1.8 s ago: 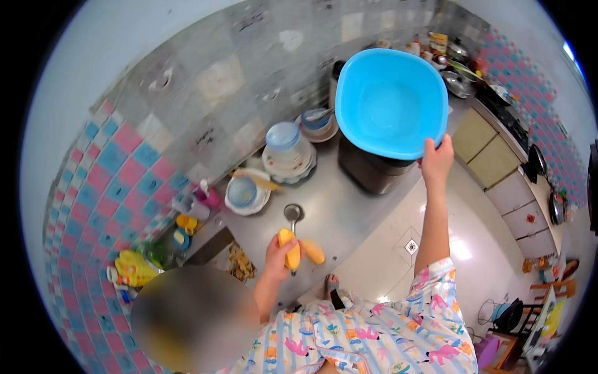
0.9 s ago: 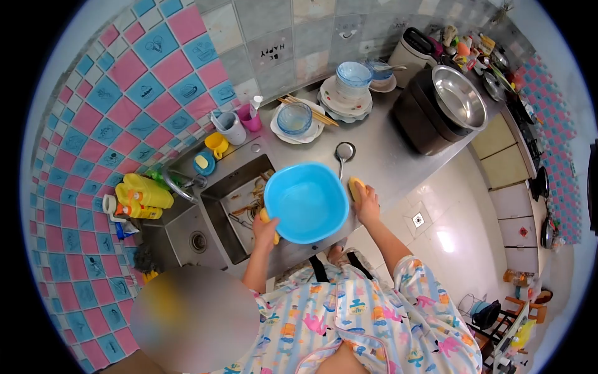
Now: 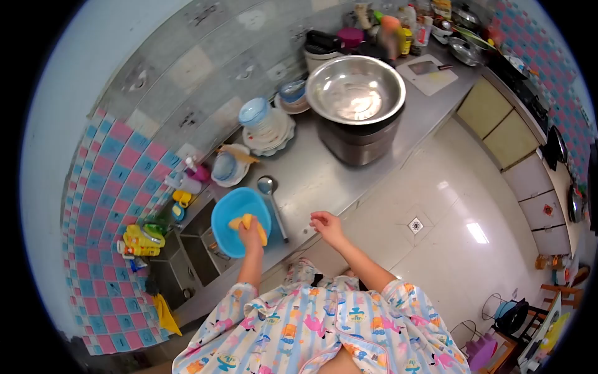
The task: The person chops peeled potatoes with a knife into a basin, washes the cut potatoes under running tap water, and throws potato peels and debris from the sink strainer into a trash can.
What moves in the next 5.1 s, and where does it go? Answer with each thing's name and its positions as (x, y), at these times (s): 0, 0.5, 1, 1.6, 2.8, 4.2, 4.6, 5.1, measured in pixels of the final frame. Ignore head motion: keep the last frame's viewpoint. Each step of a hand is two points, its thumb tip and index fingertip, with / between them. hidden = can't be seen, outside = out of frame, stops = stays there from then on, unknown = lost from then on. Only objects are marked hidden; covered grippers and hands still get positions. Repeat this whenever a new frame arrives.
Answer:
peeled potato: (254, 229) (370, 175) (424, 123) (435, 93) (332, 222) (212, 234) (219, 220) (205, 228)
cleaver with dark handle: (427, 67) (427, 67) (427, 67) (428, 65) (335, 193) (216, 220) (220, 227) (240, 197)
left hand: (253, 217)/(251, 218) (378, 173)/(374, 163) (431, 124)/(425, 118) (437, 89)/(431, 91) (342, 223)/(330, 221) (218, 237)/(209, 233) (219, 223)/(215, 217) (200, 230)/(206, 223)
right hand: (313, 219)/(311, 214) (408, 173)/(406, 173) (441, 125)/(440, 126) (445, 67)/(443, 61) (380, 204)/(379, 203) (226, 233)/(228, 232) (237, 237)/(239, 236) (246, 220)/(248, 220)

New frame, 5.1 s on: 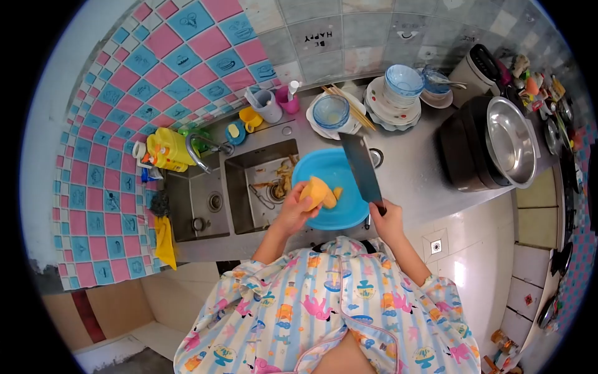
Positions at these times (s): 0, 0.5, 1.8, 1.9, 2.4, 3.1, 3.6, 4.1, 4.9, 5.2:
peeled potato: (314, 194) (319, 186) (327, 193) (325, 194) (325, 195) (325, 193) (326, 198) (326, 199) (324, 197) (333, 201)
cleaver with dark handle: (363, 170) (317, 200) (336, 188) (335, 188) (339, 185) (337, 180) (340, 181) (342, 180) (359, 167) (349, 157)
left hand: (309, 196)/(313, 185) (318, 203)/(311, 184) (334, 199)/(323, 190) (333, 200)/(323, 194) (333, 198)/(322, 193) (329, 190)/(321, 192) (330, 195)/(321, 195) (330, 197)/(321, 196) (326, 199)/(320, 193) (337, 205)/(329, 195)
right hand: (372, 206)/(371, 205) (356, 225)/(352, 207) (362, 218)/(361, 218) (362, 218)/(361, 219) (361, 219)/(362, 221) (357, 214)/(358, 215) (360, 214)/(361, 219) (362, 213)/(364, 219) (372, 203)/(376, 209) (346, 197)/(354, 183)

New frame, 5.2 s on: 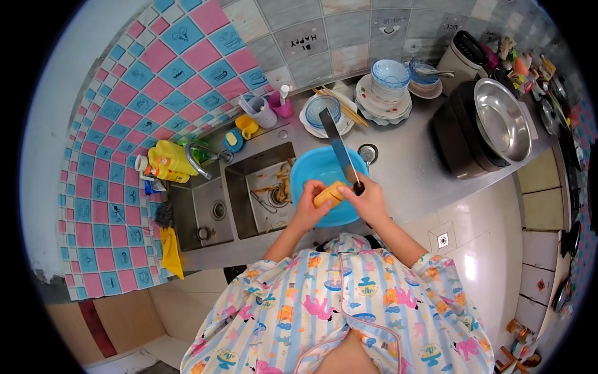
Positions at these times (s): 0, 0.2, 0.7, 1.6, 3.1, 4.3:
peeled potato: (328, 194) (329, 203) (317, 196) (309, 184) (397, 171) (322, 184)
cleaver with dark handle: (340, 150) (336, 150) (341, 144) (320, 174) (401, 165) (315, 187)
left hand: (333, 198)/(324, 189) (336, 202)/(327, 195) (302, 182)/(320, 185) (316, 188)/(307, 171) (378, 187)/(368, 169) (330, 198)/(327, 181)
right hand: (340, 189)/(348, 175) (338, 188)/(341, 184) (345, 173)/(346, 180) (344, 209)/(346, 211) (406, 195)/(406, 197) (348, 214)/(341, 200)

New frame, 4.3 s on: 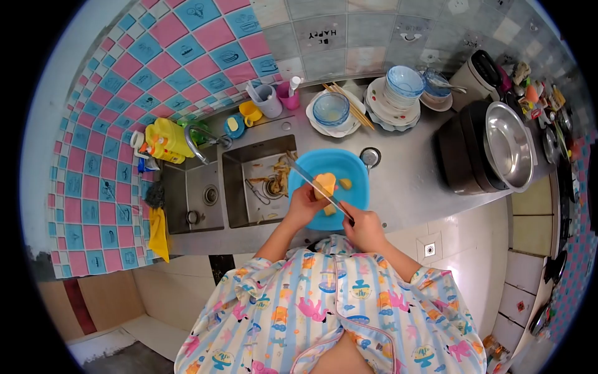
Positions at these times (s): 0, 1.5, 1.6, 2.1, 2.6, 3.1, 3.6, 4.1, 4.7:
peeled potato: (324, 184) (400, 174) (397, 182) (396, 180) (389, 177) (407, 186) (376, 188) (329, 202) hidden
peeled potato: (319, 184) (319, 184) (319, 184) (319, 184) (319, 184) (319, 184) (319, 184) (325, 184) (337, 183)
cleaver with dark handle: (318, 187) (401, 166) (398, 170) (397, 166) (403, 170) (420, 187) (397, 185) (371, 179) (334, 188)
left hand: (331, 199)/(330, 182) (356, 191)/(348, 171) (361, 191)/(355, 174) (389, 186)/(384, 175) (390, 184)/(386, 173) (404, 192)/(408, 176) (379, 195)/(376, 182) (324, 193)/(319, 175) (341, 203)/(339, 183)
right hand: (347, 218)/(342, 203) (405, 197)/(404, 191) (404, 199)/(404, 196) (403, 194)/(405, 195) (405, 198)/(405, 197) (414, 211)/(414, 215) (400, 218)/(398, 218) (381, 213)/(380, 211) (364, 216)/(363, 200)

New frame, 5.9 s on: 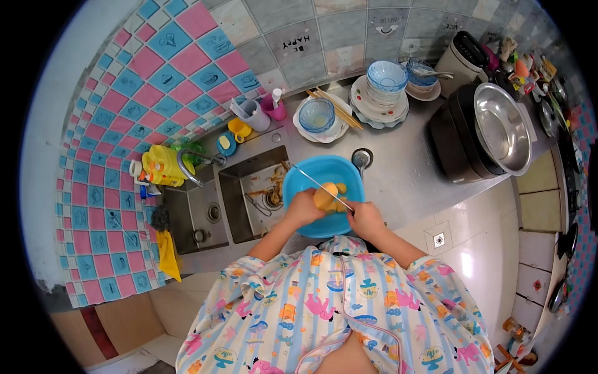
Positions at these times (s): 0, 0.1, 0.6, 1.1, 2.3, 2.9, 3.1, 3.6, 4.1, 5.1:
peeled potato: (324, 195) (324, 195) (321, 200) (322, 205) (310, 197) (312, 198) (315, 198) (319, 200) (318, 201) (314, 209)
cleaver with dark handle: (320, 187) (319, 188) (316, 191) (327, 190) (313, 200) (322, 194) (322, 193) (325, 192) (326, 190) (335, 187)
left hand: (325, 213)/(319, 197) (325, 212)/(317, 196) (322, 215)/(312, 203) (320, 219)/(317, 201) (320, 206)/(308, 191) (323, 202)/(310, 187) (325, 205)/(317, 196) (328, 205)/(317, 195) (329, 208)/(317, 198) (325, 216)/(321, 200)
right hand: (349, 212)/(345, 206) (349, 212)/(345, 206) (346, 216)/(340, 208) (353, 217)/(354, 216) (350, 230)/(344, 217) (350, 227)/(344, 218) (351, 224)/(345, 215) (351, 223)/(348, 215) (348, 222)/(347, 220) (359, 218)/(362, 223)

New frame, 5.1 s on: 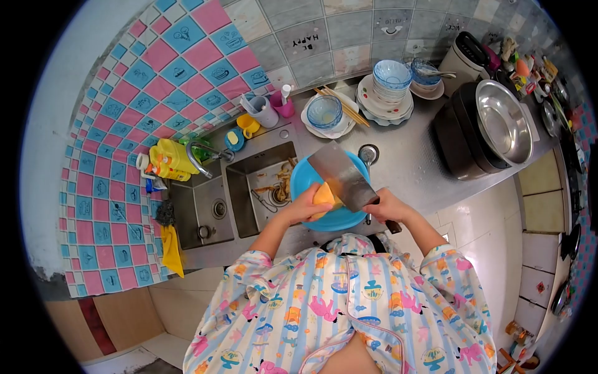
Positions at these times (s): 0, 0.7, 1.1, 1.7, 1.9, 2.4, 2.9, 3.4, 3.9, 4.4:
peeled potato: (322, 199) (315, 188) (318, 187) (318, 190) (317, 189) (320, 190) (321, 190) (320, 193) (319, 187) (317, 184)
cleaver with dark handle: (343, 178) (334, 176) (320, 185) (321, 185) (326, 182) (325, 177) (325, 176) (336, 171) (354, 164) (337, 177)
left hand: (333, 205)/(329, 192) (309, 183)/(322, 186) (306, 179)/(317, 183) (312, 182)/(318, 184) (313, 182)/(316, 185) (316, 180)/(320, 186) (314, 177)/(322, 186) (316, 181)/(322, 191) (310, 179)/(325, 178) (328, 190)/(322, 179)
right hand: (366, 209)/(369, 213) (358, 208)/(357, 203) (348, 214)/(343, 199) (350, 215)/(344, 207) (349, 214)/(348, 212) (349, 209)/(349, 208) (346, 207)/(347, 207) (354, 208)/(356, 210) (366, 198)/(368, 205) (358, 209)/(358, 209)

